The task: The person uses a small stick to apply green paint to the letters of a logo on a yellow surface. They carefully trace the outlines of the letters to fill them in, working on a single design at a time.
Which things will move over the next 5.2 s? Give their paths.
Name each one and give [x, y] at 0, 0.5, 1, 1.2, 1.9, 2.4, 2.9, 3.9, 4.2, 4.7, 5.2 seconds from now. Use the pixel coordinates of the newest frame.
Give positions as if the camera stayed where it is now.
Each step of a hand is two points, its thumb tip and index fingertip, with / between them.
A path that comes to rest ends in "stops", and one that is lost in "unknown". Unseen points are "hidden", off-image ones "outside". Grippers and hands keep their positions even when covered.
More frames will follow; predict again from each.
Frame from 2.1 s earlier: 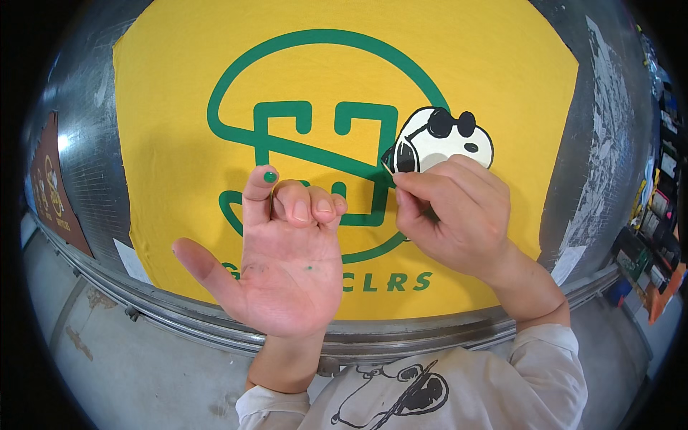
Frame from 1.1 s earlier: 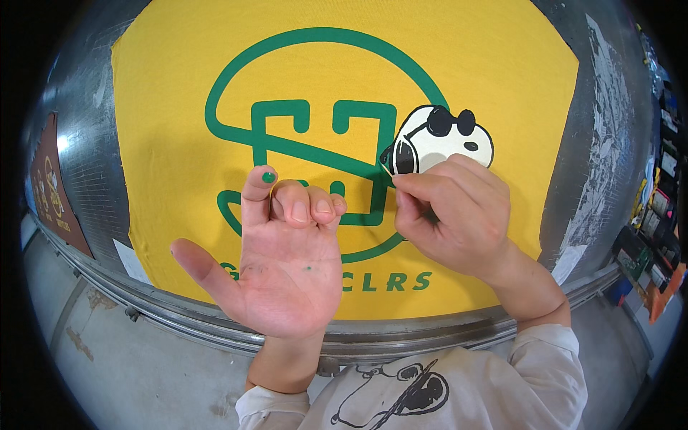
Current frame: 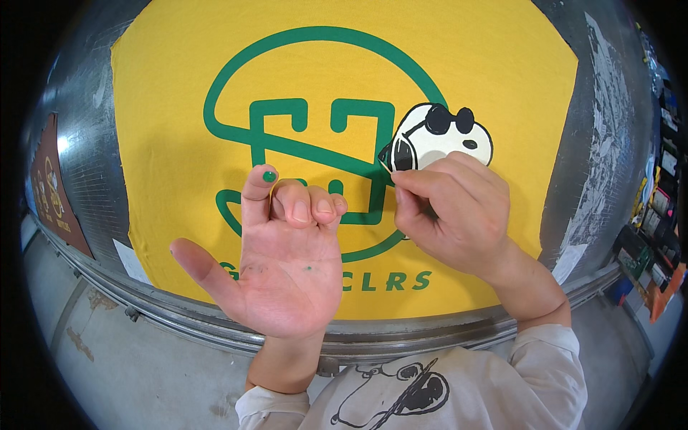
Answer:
small wooden stick: [387, 169] [394, 167] [422, 178] [424, 170] [402, 162] [400, 164] [400, 164] [394, 218] [382, 209] [407, 179] [396, 186]
left hand: [171, 243]/[263, 169] [172, 242]/[263, 166] [176, 242]/[266, 165] [176, 242]/[266, 162] [178, 240]/[270, 160] [178, 240]/[270, 164] [179, 240]/[270, 164] [189, 235]/[301, 175] [192, 235]/[317, 170] [202, 225]/[357, 158] [208, 221]/[365, 163]
right hand: [407, 186]/[407, 183] [411, 186]/[408, 172] [420, 186]/[428, 172] [416, 178]/[430, 164] [408, 172]/[420, 165] [409, 174]/[420, 167] [409, 173]/[420, 166] [407, 215]/[403, 203] [404, 209]/[396, 199] [418, 196]/[422, 181] [413, 201]/[413, 189]

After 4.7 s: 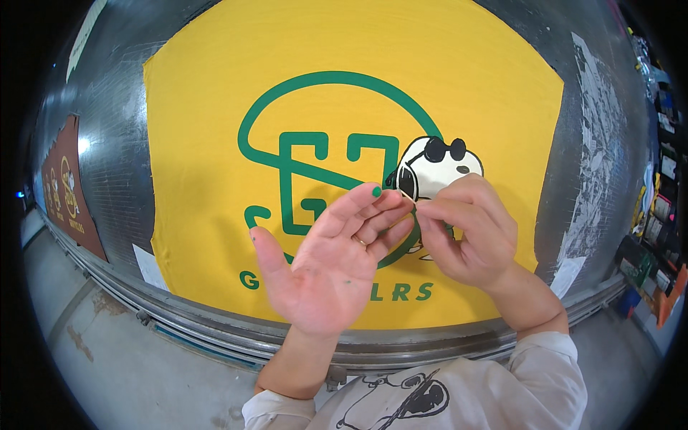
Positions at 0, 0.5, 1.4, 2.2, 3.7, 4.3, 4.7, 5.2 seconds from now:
small wooden stick: [410, 199] [401, 204] [462, 137] [449, 145] [454, 146] [416, 208] [416, 207] [452, 148]
left hand: [233, 233]/[368, 181] [239, 229]/[375, 185] [233, 232]/[355, 183] [232, 235]/[349, 184] [234, 232]/[365, 188] [253, 226]/[395, 192] [254, 228]/[396, 194] [246, 228]/[375, 191]
right hand: [419, 213]/[422, 200] [415, 218]/[414, 206] [472, 147]/[474, 138] [467, 150]/[464, 145] [470, 156]/[470, 150] [431, 214]/[434, 208] [434, 213]/[434, 206] [467, 159]/[467, 151]

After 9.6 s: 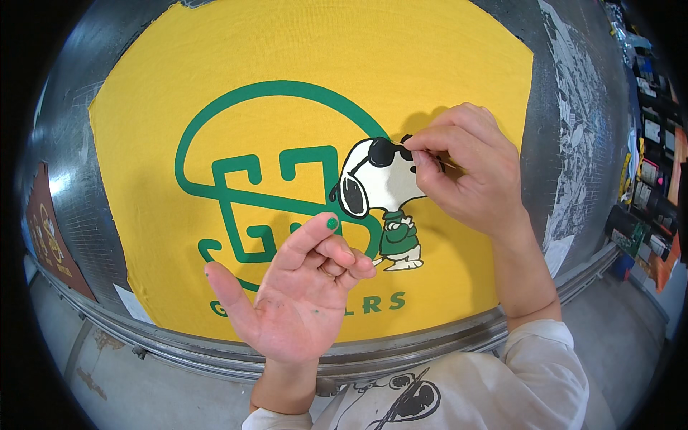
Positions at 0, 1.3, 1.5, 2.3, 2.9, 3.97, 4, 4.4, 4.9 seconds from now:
small wooden stick: [401, 144] hidden hidden hidden [446, 289] [435, 320] [439, 324] [467, 309] [459, 229]
left hand: [198, 267]/[323, 211] [169, 271]/[251, 192] [175, 284]/[251, 210] [196, 377]/[223, 345] [173, 372]/[203, 348] [247, 426]/[277, 391] outside/[279, 394] [199, 385]/[289, 313] [202, 284]/[337, 227]
right hand: [421, 153]/[418, 147] [530, 78]/[510, 75] [502, 80]/[487, 79] [470, 284]/[466, 279] [454, 297]/[456, 288] [439, 325]/[439, 322] [445, 328]/[444, 325] [471, 319]/[470, 315] [462, 250]/[465, 240]

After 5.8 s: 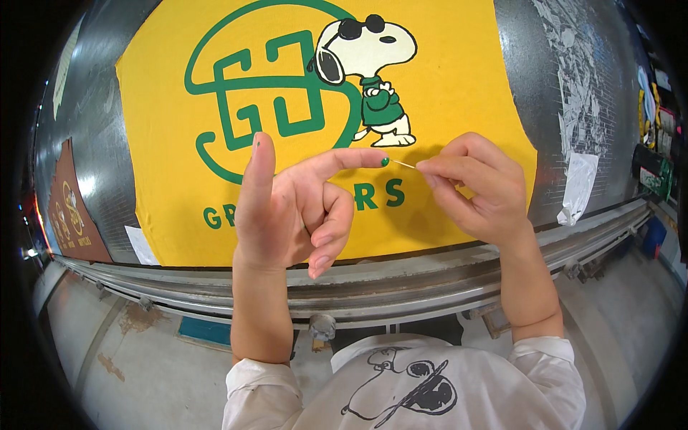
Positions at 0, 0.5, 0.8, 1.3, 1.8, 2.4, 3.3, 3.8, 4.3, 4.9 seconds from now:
small wooden stick: [406, 164] [403, 165] [404, 166] [409, 185] [412, 183] [411, 180] [409, 181] [409, 182] stops
left hand: [236, 123]/[378, 156] [234, 125]/[377, 155] [235, 125]/[378, 156] [153, 140]/[251, 93] [144, 150]/[220, 100] [148, 153]/[219, 103] unknown
right hand: [434, 178]/[425, 165] [430, 179]/[422, 166] [432, 178]/[423, 165] [438, 186]/[431, 184] stops

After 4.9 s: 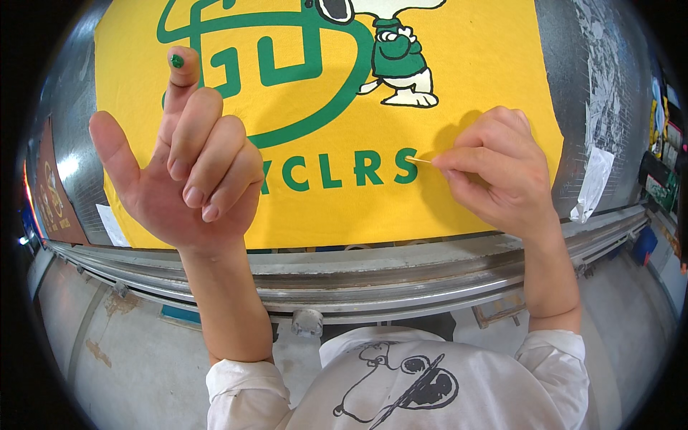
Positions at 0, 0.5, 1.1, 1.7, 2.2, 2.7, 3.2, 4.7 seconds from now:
left hand: [103, 113]/[182, 44] [102, 115]/[183, 47] [111, 104]/[242, 32] [129, 90]/[301, 47] [126, 93]/[296, 46] stops

